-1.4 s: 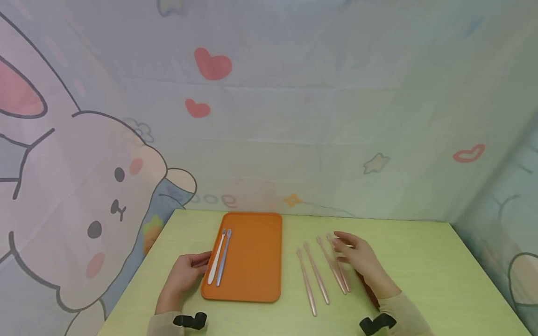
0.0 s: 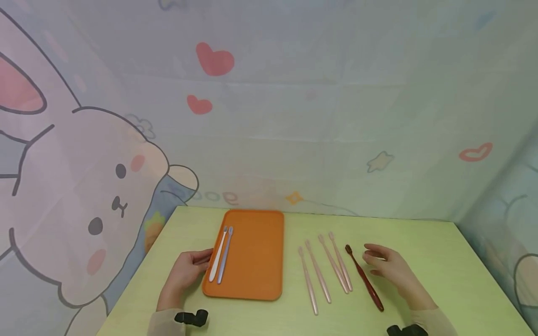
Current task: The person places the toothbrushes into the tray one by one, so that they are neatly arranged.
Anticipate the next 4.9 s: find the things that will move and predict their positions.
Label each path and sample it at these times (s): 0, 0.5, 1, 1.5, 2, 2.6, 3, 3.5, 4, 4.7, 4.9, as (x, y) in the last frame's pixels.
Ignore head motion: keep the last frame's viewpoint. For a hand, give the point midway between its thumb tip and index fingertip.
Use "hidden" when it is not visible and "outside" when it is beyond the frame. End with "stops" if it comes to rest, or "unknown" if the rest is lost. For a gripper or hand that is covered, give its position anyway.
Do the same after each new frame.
right hand: (357, 245) (359, 256) (358, 265) (358, 267) (358, 269) (357, 272) (356, 273) (356, 274) (356, 273) (353, 269) (354, 269)

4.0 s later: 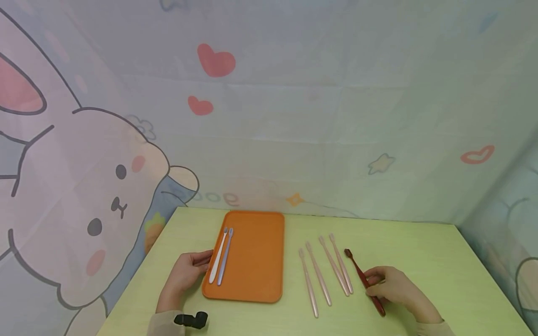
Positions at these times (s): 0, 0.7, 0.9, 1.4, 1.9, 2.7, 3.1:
dark red toothbrush: (366, 282) (362, 276) (362, 275) (354, 272) (328, 265) (279, 258) (258, 254)
right hand: (357, 276) (354, 271) (354, 271) (347, 267) (322, 260) (277, 255) (258, 252)

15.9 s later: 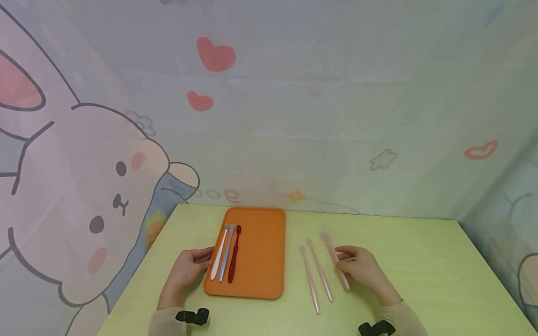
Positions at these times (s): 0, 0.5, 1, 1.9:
pale pink toothbrush: (337, 260) (305, 257) (276, 250) (250, 253)
right hand: (330, 252) (300, 246) (273, 246) (249, 247)

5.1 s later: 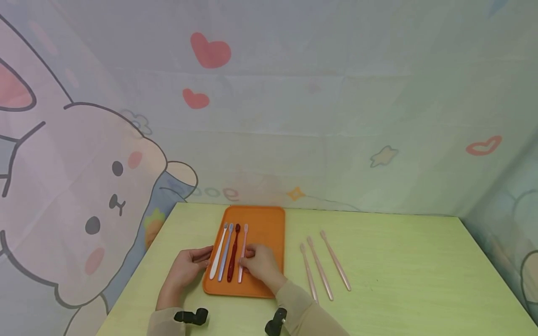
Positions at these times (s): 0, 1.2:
right hand: (242, 249) (263, 241)

